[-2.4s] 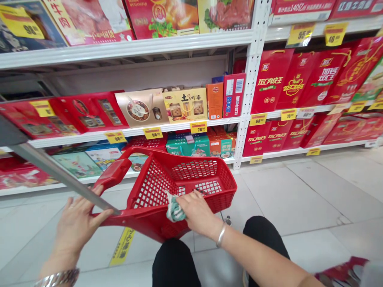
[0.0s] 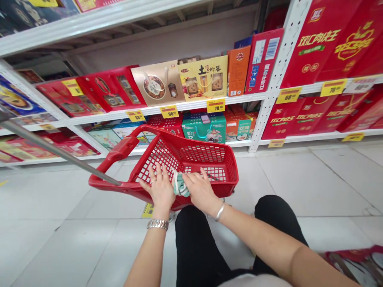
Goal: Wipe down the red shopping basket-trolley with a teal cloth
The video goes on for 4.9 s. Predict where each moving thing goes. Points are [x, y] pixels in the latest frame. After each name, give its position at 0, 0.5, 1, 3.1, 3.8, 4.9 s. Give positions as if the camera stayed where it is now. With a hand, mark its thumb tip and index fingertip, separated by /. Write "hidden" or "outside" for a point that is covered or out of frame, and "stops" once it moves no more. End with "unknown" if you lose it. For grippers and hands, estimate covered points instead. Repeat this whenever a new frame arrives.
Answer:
red shopping basket-trolley: [177, 169] [181, 170] [181, 169] [184, 169] [193, 170] [192, 171]
teal and white cloth: [181, 184] [228, 191] [195, 185] [229, 180] [199, 190] [205, 188]
left hand: [170, 177]/[165, 165] [177, 175]/[166, 167] [178, 176]/[170, 165] [168, 170]/[165, 163] [172, 169]/[164, 165] [171, 168]/[166, 164]
right hand: [193, 188]/[181, 177] [242, 197]/[226, 182] [207, 191]/[193, 178] [238, 188]/[226, 180] [212, 192]/[199, 183] [217, 189]/[205, 181]

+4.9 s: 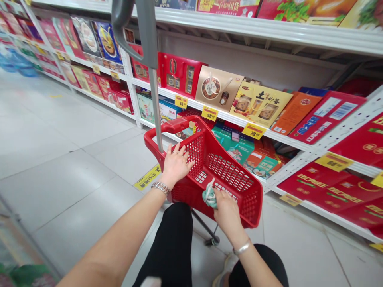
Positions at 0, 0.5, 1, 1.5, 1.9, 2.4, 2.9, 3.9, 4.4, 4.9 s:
red shopping basket-trolley: [208, 174] [206, 172] [206, 171] [203, 169] [202, 167] [204, 163] [217, 167] [219, 163] [218, 163] [213, 165]
teal and white cloth: [210, 196] [238, 215] [205, 202] [236, 216] [207, 196] [232, 212] [216, 222] [217, 218] [246, 212] [223, 212]
left hand: [193, 161]/[189, 154] [193, 160]/[188, 153] [191, 160]/[186, 153] [192, 159]/[186, 151] [191, 157]/[187, 150] [192, 152]/[190, 146] [203, 153]/[200, 143] [215, 188]/[215, 174] [220, 197]/[218, 179] [200, 185]/[202, 171]
right hand: [221, 204]/[213, 190] [252, 231]/[238, 206] [211, 207]/[205, 191] [243, 232]/[241, 204] [215, 203]/[211, 186] [240, 226]/[232, 204] [226, 239]/[220, 208] [230, 229]/[220, 204] [257, 224]/[243, 202] [233, 222]/[223, 205]

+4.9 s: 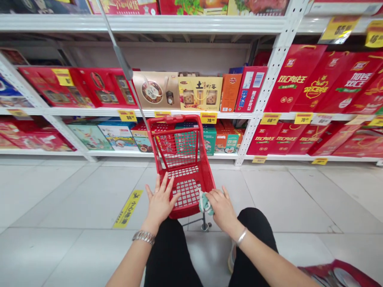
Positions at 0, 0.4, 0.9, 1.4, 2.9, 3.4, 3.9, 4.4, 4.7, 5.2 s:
red shopping basket-trolley: [181, 166] [178, 168] [183, 165] [192, 164] [202, 174] [191, 171] [181, 173] [171, 180] [170, 180] [163, 183]
teal and white cloth: [205, 203] [183, 217] [197, 186] [181, 192] [175, 200] [219, 172] [195, 186] [231, 173] [196, 189] [232, 168]
left hand: [177, 191]/[173, 177] [162, 191]/[155, 180] [169, 187]/[165, 175] [165, 185]/[156, 175] [152, 190]/[151, 178] [147, 184]/[143, 175] [167, 173]/[160, 166] [162, 180]/[162, 176] [157, 183]/[159, 177] [151, 184]/[154, 178]
right hand: [217, 206]/[203, 197] [189, 214]/[178, 210] [204, 182]/[192, 181] [190, 190]/[182, 187] [180, 199]/[172, 191] [230, 173]/[219, 166] [206, 184]/[192, 176] [245, 180]/[228, 160] [209, 190]/[191, 178] [248, 174]/[227, 159]

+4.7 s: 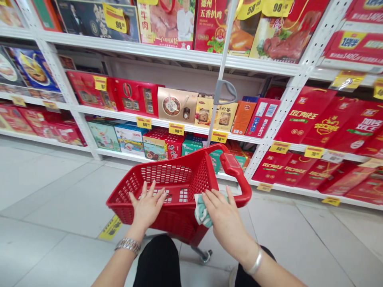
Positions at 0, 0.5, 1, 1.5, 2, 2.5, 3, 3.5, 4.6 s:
red shopping basket-trolley: [175, 194] [168, 196] [167, 191] [186, 196] [209, 188] [217, 183] [209, 183] [193, 183] [153, 179]
teal and white cloth: [203, 210] [244, 193] [225, 216] [206, 269] [226, 249] [260, 199] [221, 214] [239, 196] [189, 205]
left hand: [162, 195]/[164, 189] [156, 195]/[159, 189] [144, 188]/[150, 182] [161, 180]/[157, 171] [234, 251]/[214, 194] [214, 215]/[211, 185] [181, 201]/[188, 180] [155, 186]/[163, 172] [183, 190]/[174, 166]
right hand: [218, 213]/[200, 197] [261, 203]/[239, 183] [241, 224]/[214, 210] [210, 286]/[190, 245] [238, 253]/[205, 220] [273, 210]/[253, 183] [236, 227]/[214, 197] [253, 208]/[234, 186] [196, 211]/[178, 198]

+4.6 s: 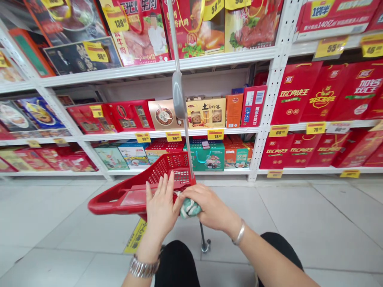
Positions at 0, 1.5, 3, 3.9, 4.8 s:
red shopping basket-trolley: [153, 190] [190, 204] [206, 240] [198, 228] [194, 234]
teal and white cloth: [190, 207] [202, 206] [201, 240] [199, 236] [192, 242]
left hand: [182, 194]/[171, 173] [164, 229]/[168, 207] [189, 239]/[184, 213] [191, 218]/[172, 199] [189, 220]/[179, 199]
right hand: [198, 211]/[178, 202] [206, 209]/[192, 200] [201, 260]/[195, 233] [201, 247]/[197, 229] [189, 259]/[188, 237]

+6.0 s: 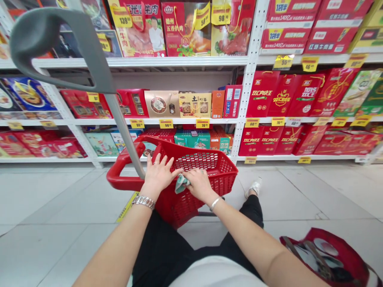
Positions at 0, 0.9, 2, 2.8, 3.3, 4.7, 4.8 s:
teal and white cloth: [181, 183] [193, 176] [198, 178] [213, 172] [195, 176] [216, 171] [220, 170]
right hand: [184, 185]/[182, 177] [200, 176]/[191, 171] [200, 178]/[195, 174] [221, 177]/[210, 169] [199, 182]/[189, 176] [220, 176]/[211, 168] [225, 174]/[217, 167]

